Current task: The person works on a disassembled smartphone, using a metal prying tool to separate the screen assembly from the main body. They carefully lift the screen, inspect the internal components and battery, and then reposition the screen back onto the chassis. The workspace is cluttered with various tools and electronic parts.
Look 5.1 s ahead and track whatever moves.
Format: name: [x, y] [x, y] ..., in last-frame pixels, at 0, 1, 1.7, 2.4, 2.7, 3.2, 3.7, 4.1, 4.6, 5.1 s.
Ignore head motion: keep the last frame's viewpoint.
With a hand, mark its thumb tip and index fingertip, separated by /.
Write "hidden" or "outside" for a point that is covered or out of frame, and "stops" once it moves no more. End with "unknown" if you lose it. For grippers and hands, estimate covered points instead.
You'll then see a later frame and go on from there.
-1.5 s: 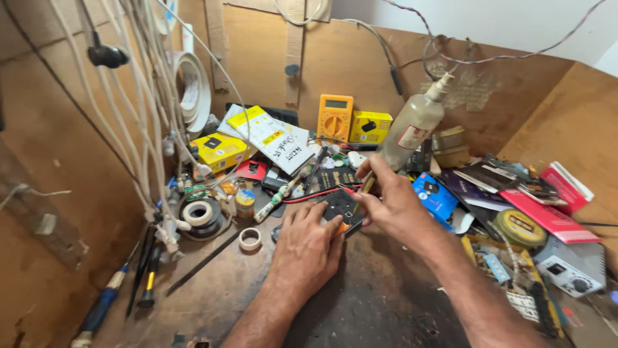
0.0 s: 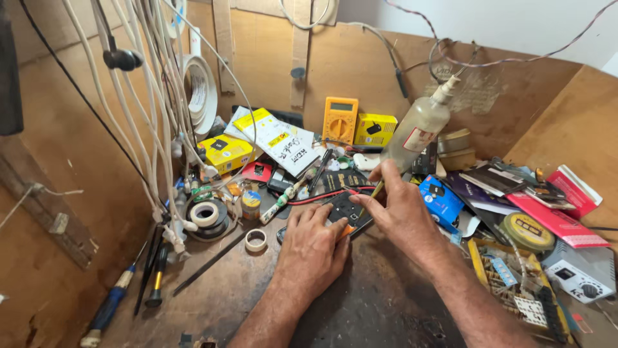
black opened smartphone with orange-labelled battery: [346, 216] [346, 224] [345, 225] [345, 227] [344, 227] [337, 229] stops
slim gold precision screwdriver with black cap: [377, 190] [419, 197] [421, 214] [379, 204] [374, 203] [344, 201] stops
left hand: [348, 239]/[345, 220] [342, 248]/[339, 226] stops
right hand: [356, 197]/[376, 181] [413, 202]/[417, 201] [404, 218]/[415, 215] [366, 212]/[372, 206] [366, 209]/[373, 203] [339, 208]/[344, 201] stops

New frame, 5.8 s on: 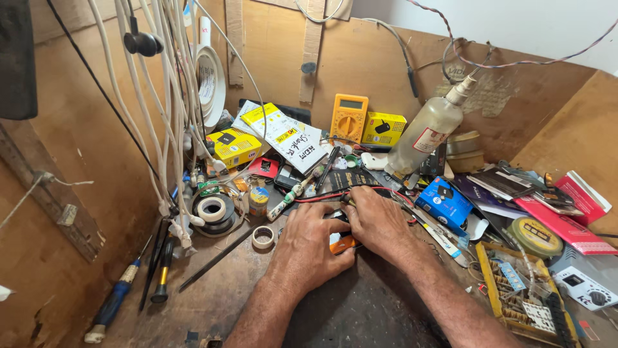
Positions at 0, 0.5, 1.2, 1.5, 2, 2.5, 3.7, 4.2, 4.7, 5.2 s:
black opened smartphone with orange-labelled battery: [346, 230] [346, 230] [346, 229] [348, 230] [355, 231] [347, 232] [349, 233] [360, 224] stops
slim gold precision screwdriver with black cap: [351, 201] [355, 200] [355, 204] [366, 197] [381, 202] [358, 205] [365, 202] [393, 181] [384, 185] [381, 186]
left hand: [350, 251]/[348, 230] [350, 252]/[347, 230] [350, 251]/[338, 204] [352, 254]/[333, 186] [356, 257]/[336, 192] [355, 256]/[336, 192] [356, 255]/[338, 193] [359, 250]/[346, 222] stops
right hand: [347, 209]/[357, 202] [348, 204]/[355, 198] [345, 209]/[352, 203] [357, 198]/[366, 200] [371, 200]/[379, 198] [352, 212]/[360, 207] [347, 209]/[362, 205] [389, 175]/[389, 166] [376, 185]/[400, 158] [374, 187]/[395, 161]

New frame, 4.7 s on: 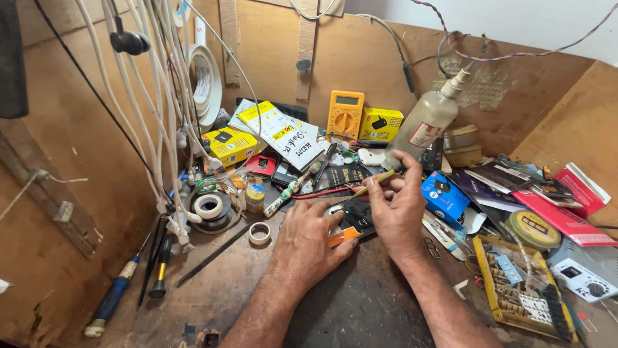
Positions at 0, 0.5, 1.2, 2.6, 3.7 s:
slim gold precision screwdriver with black cap: [378, 180] [375, 181] [374, 183] [358, 172] [364, 171]
right hand: [370, 180]/[393, 152] [368, 182]/[388, 155] [366, 181]/[386, 156] [343, 170]/[359, 157] [349, 178]/[359, 159]

